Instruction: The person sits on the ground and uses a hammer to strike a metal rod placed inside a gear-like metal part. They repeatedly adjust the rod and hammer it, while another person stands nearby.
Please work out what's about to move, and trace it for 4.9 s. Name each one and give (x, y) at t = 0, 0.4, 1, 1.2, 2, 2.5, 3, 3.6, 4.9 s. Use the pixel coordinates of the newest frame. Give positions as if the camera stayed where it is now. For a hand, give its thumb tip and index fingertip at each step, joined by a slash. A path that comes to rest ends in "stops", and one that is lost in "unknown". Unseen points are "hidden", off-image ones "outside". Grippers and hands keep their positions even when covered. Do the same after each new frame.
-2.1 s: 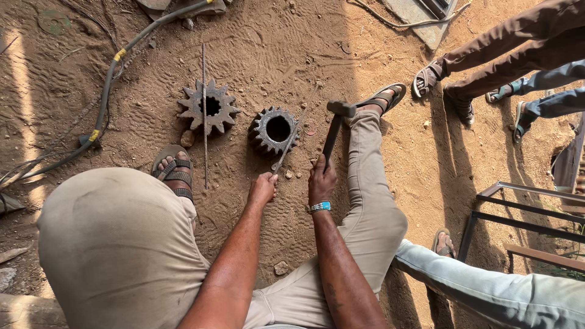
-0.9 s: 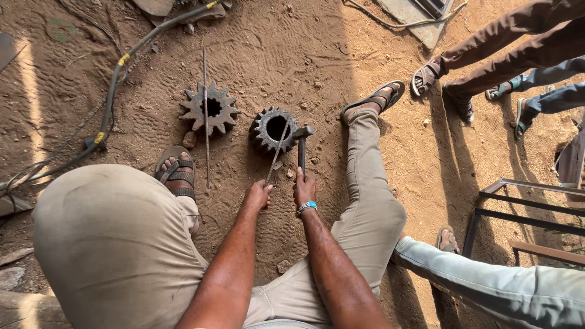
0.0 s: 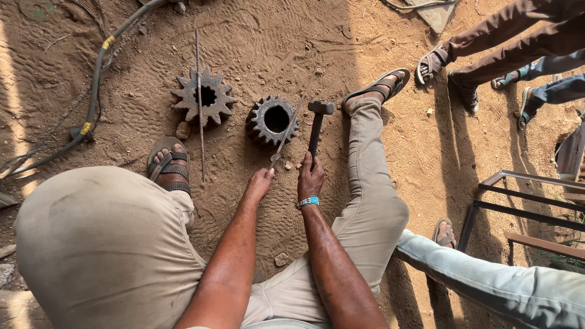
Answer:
hammer with dark handle: (316, 130) (320, 128) (310, 136) (327, 128) (310, 135) (304, 140) (298, 140) (332, 128) (322, 126)
thin metal rod: (288, 132) (289, 131) (292, 127) (290, 129) (286, 135) (289, 129) (285, 131) (290, 128) (294, 120)
right hand: (309, 153)/(304, 165) (310, 152)/(305, 165) (306, 158)/(303, 166) (313, 156)/(310, 160) (306, 157)/(301, 168) (302, 160)/(298, 169) (297, 161)/(297, 169) (318, 153)/(313, 158) (310, 154)/(307, 159)

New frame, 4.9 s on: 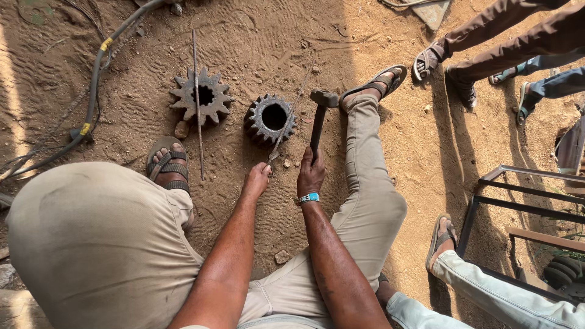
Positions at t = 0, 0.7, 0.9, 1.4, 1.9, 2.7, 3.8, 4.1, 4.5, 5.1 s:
hammer with dark handle: (319, 122) (301, 139) (301, 139) (302, 139) (297, 138) (302, 138) (306, 136) (317, 128) (310, 130) (312, 128)
left hand: (270, 164)/(270, 162) (273, 169)/(267, 162) (273, 171)/(267, 163) (270, 175)/(267, 166) (271, 174)/(267, 168) (272, 171)/(271, 174) (270, 168)/(270, 175) (270, 168)/(272, 172) (271, 165)/(274, 170) (270, 157)/(274, 163)
right hand: (308, 150)/(305, 155) (297, 159)/(295, 172) (297, 159)/(296, 171) (299, 159)/(295, 171) (297, 158)/(295, 164) (298, 157)/(295, 169) (301, 157)/(299, 166) (306, 156)/(304, 161) (304, 155)/(302, 163) (304, 155)/(304, 158)

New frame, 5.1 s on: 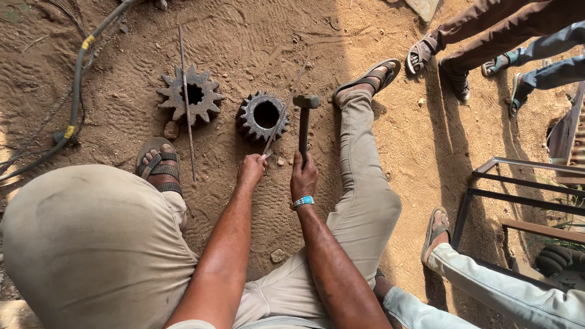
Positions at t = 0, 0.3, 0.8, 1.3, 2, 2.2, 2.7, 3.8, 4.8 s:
hammer with dark handle: (304, 125) (288, 142) (286, 141) (298, 142) (294, 134) (293, 130) (306, 131) (303, 132) (293, 142)
thin metal rod: (284, 110) (284, 110) (285, 109) (285, 111) (289, 98) (289, 96) (289, 98) (290, 98) (282, 126)
left hand: (263, 156)/(267, 162) (264, 154)/(267, 161) (264, 154)/(265, 164) (262, 162)/(262, 167) (267, 156)/(270, 164) (267, 154)/(270, 164) (265, 154)/(268, 165) (266, 157)/(268, 167) (256, 170)/(254, 168)
right hand: (298, 154)/(298, 156) (288, 162)/(289, 168) (286, 163)/(290, 167) (292, 159)/(289, 173) (288, 157)/(288, 165) (290, 155)/(289, 163) (298, 158)/(295, 167) (295, 160)/(293, 166) (290, 160)/(286, 175)

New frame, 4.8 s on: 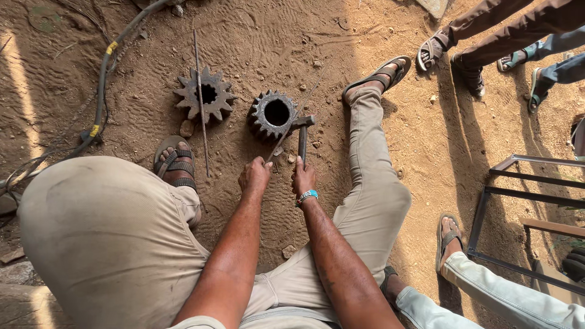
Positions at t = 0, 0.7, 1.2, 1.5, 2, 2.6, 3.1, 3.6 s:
hammer with dark handle: (303, 138) (303, 132) (304, 129) (316, 123) (325, 117) (314, 121) stops
thin metal rod: (292, 123) (296, 112) (293, 116) (293, 118) (293, 114) (293, 118) stops
left hand: (267, 166)/(265, 165) (270, 165)/(266, 167) (265, 169)/(263, 169) (264, 171)/(262, 169) (265, 173)/(261, 171) (263, 183)/(258, 187) (264, 186)/(254, 192) (257, 192)/(253, 194)
right hand: (300, 155)/(297, 170) (300, 151)/(297, 164) (302, 149)/(300, 155) (307, 148)/(308, 155) (312, 145)/(313, 151) (305, 146)/(305, 154) (305, 144)/(305, 149) (307, 142)/(306, 147)

